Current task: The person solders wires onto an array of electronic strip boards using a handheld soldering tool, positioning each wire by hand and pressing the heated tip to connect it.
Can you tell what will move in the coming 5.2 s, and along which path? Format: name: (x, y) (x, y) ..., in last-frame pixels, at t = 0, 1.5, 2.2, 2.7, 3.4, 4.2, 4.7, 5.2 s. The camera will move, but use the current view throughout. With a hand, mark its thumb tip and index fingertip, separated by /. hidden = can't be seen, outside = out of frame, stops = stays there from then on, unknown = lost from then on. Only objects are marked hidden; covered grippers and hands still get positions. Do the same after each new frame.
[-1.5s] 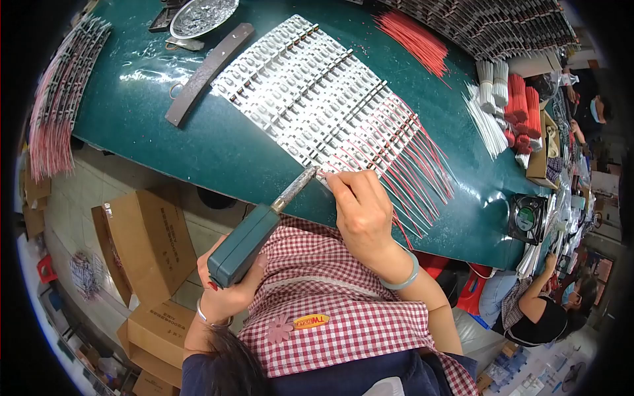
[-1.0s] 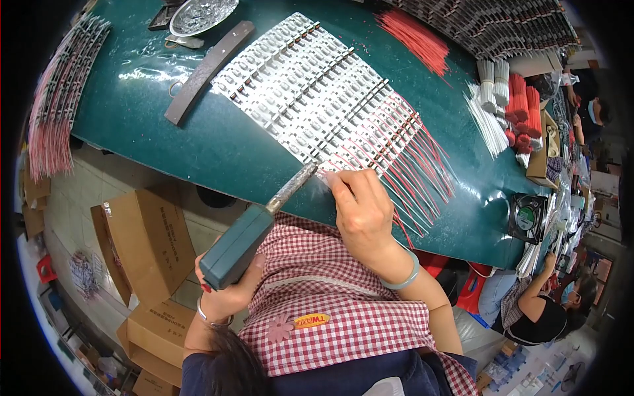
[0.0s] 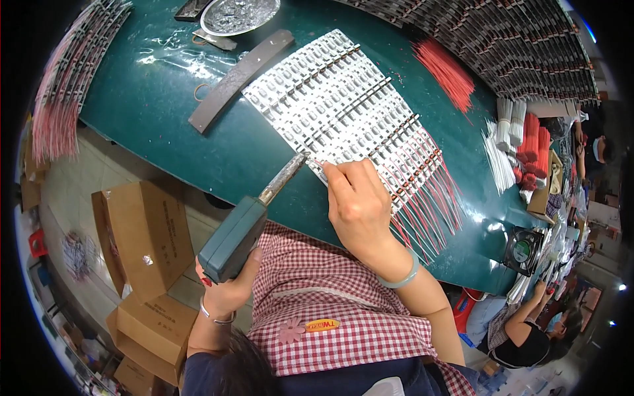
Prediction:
dark green soldering gun: (236, 236) (129, 193) (176, 156) (184, 157) (264, 170) (352, 176) (358, 178) (334, 187)
small bunch of white wires: hidden hidden (492, 158) (505, 160) (447, 171) (443, 162) stops
single red wire: (354, 188) hidden (315, 199) (315, 199) (315, 199) hidden hidden hidden
left hand: (256, 252)/(248, 239) (184, 175)/(155, 148) (211, 168)/(202, 150) (227, 174)/(214, 152) (309, 198)/(282, 161) (365, 203)/(360, 188) (365, 201)/(363, 184) (353, 209)/(346, 191)
right hand: (334, 182)/(330, 166) (427, 174)/(431, 164) (483, 154)/(484, 151) (498, 158)/(497, 154) (452, 156)/(449, 149) (420, 163)/(423, 140) stops

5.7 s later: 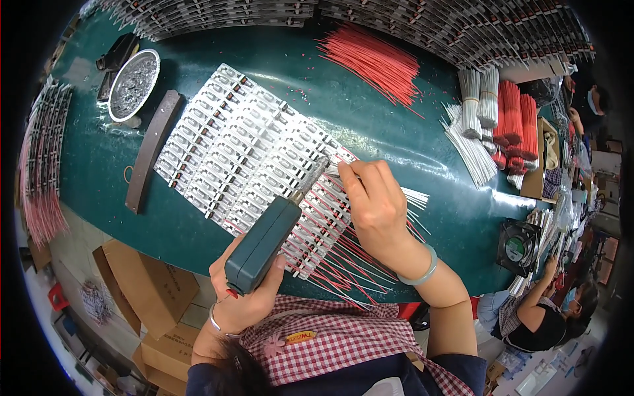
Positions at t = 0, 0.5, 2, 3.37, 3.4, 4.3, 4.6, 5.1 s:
dark green soldering gun: (265, 241) (261, 243) (250, 249) (263, 249) (263, 250) (268, 241) (272, 242) (90, 188)
left hand: (281, 259)/(274, 244) (278, 263)/(272, 250) (273, 267)/(266, 253) (275, 265)/(270, 251) (276, 265)/(271, 252) (280, 260)/(277, 244) (281, 261)/(277, 248) (120, 199)/(112, 189)
right hand: (350, 191)/(348, 166) (349, 192)/(346, 166) (350, 195)/(346, 168) (343, 199)/(336, 174) stops

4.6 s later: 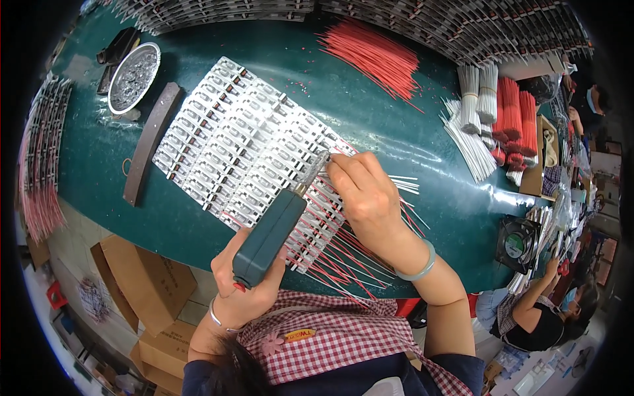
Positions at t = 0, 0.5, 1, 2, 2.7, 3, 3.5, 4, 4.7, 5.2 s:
dark green soldering gun: (271, 234) (88, 180) (217, 232) (252, 228) (270, 225) (275, 228) (82, 150) (162, 226) (202, 235) (246, 253)
small bunch of white wires: (372, 176) (371, 177) (370, 177) (379, 162) (374, 164) (373, 163) (373, 164) (409, 167) (393, 177) (364, 186)
left hand: (281, 253)/(276, 240) (119, 190)/(110, 181) (249, 252)/(231, 226) (275, 251)/(268, 241) (282, 247)/(277, 231) (281, 252)/(274, 241) (107, 160)/(100, 154) (202, 244)/(177, 218) (226, 260)/(213, 224) (267, 268)/(256, 248)
right hand: (342, 186)/(333, 165) (342, 189)/(334, 166) (345, 186)/(337, 165) (344, 156)/(350, 155) (344, 153)/(350, 150) (342, 153)/(349, 150) (342, 153)/(350, 150) (396, 154)/(385, 133) (372, 177)/(360, 159) (341, 195)/(333, 172)

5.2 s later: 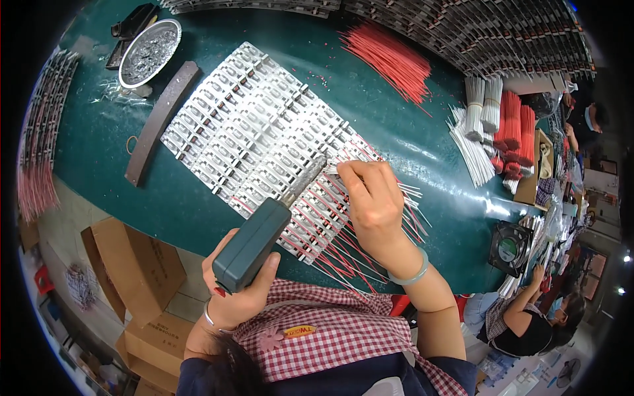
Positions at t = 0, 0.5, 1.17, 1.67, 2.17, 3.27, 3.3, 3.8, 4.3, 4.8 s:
dark green soldering gun: (254, 242) (263, 242) (256, 246) (246, 252) (249, 254) (261, 252) (259, 252) (245, 260) (254, 258) (240, 267)
small bunch of white wires: (374, 181) (374, 182) (375, 183) (371, 191) (368, 189) (365, 193) (365, 193) (367, 197) (362, 199) (361, 199)
left hand: (274, 258)/(264, 236) (277, 256)/(269, 239) (275, 259)/(268, 247) (266, 265)/(257, 247) (267, 267)/(259, 250) (272, 264)/(263, 251) (272, 265)/(263, 252) (263, 273)/(254, 257) (268, 269)/(258, 258) (259, 274)/(252, 260)
right hand: (350, 189)/(346, 166) (348, 191)/(342, 168) (349, 189)/(343, 168) (346, 194)/(344, 173) (345, 195)/(341, 172) (343, 198)/(335, 173) (343, 198)/(335, 173) (340, 202)/(338, 179) (334, 204)/(331, 181) (333, 203)/(332, 182)

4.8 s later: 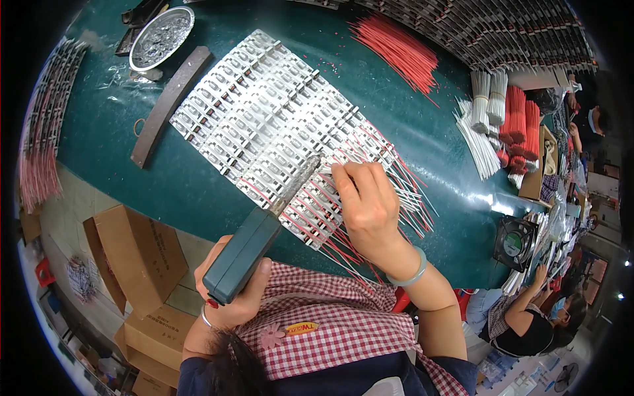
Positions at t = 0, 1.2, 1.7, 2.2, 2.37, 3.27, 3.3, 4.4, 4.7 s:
dark green soldering gun: (245, 251) (249, 254) (240, 260) (251, 256) (252, 257) (245, 263) (245, 264) (239, 271) (242, 270)
small bunch of white wires: (369, 185) (365, 191) (361, 198) (360, 196) (361, 197) (355, 202) (355, 203) (349, 210) (347, 211)
left hand: (264, 259)/(257, 245) (265, 266)/(256, 254) (258, 272)/(248, 254) (264, 268)/(256, 255) (264, 267)/(255, 255) (259, 275)/(249, 260) (260, 274)/(249, 260) (253, 281)/(245, 267) (255, 278)/(246, 264)
right hand: (341, 189)/(340, 167) (335, 197)/(333, 175) (335, 206)/(332, 181) (331, 205)/(329, 180) (331, 204)/(328, 182) (326, 211)/(322, 188) (326, 211)/(322, 188) (320, 215)/(316, 195) (320, 215)/(315, 193)

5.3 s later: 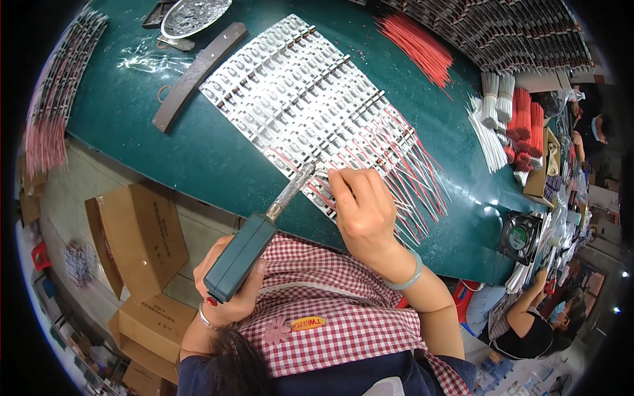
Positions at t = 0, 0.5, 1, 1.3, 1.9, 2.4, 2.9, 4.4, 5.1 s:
dark green soldering gun: (242, 254) (248, 253) (233, 262) (222, 267) (229, 264) (241, 259) (234, 263) (212, 271) (209, 247)
small bunch of white wires: (365, 192) (360, 198) (359, 200) (360, 202) (354, 213) (354, 213) (354, 213) hidden hidden
single red wire: (313, 189) (313, 189) (313, 189) (313, 189) (313, 189) (313, 189) (313, 189) (313, 189) (303, 172)
left hand: (259, 265)/(251, 250) (261, 263)/(254, 250) (254, 271)/(245, 258) (247, 273)/(239, 258) (247, 274)/(239, 259) (255, 270)/(249, 257) (252, 273)/(244, 261) (237, 276)/(227, 259) (227, 255)/(215, 241)
right hand: (337, 192)/(336, 172) (331, 197)/(330, 178) (330, 197)/(329, 178) (336, 196)/(328, 178) (327, 207)/(323, 183) (327, 205)/(322, 184) (327, 204)/(322, 184) (324, 214)/(317, 193) (289, 173)/(281, 157)

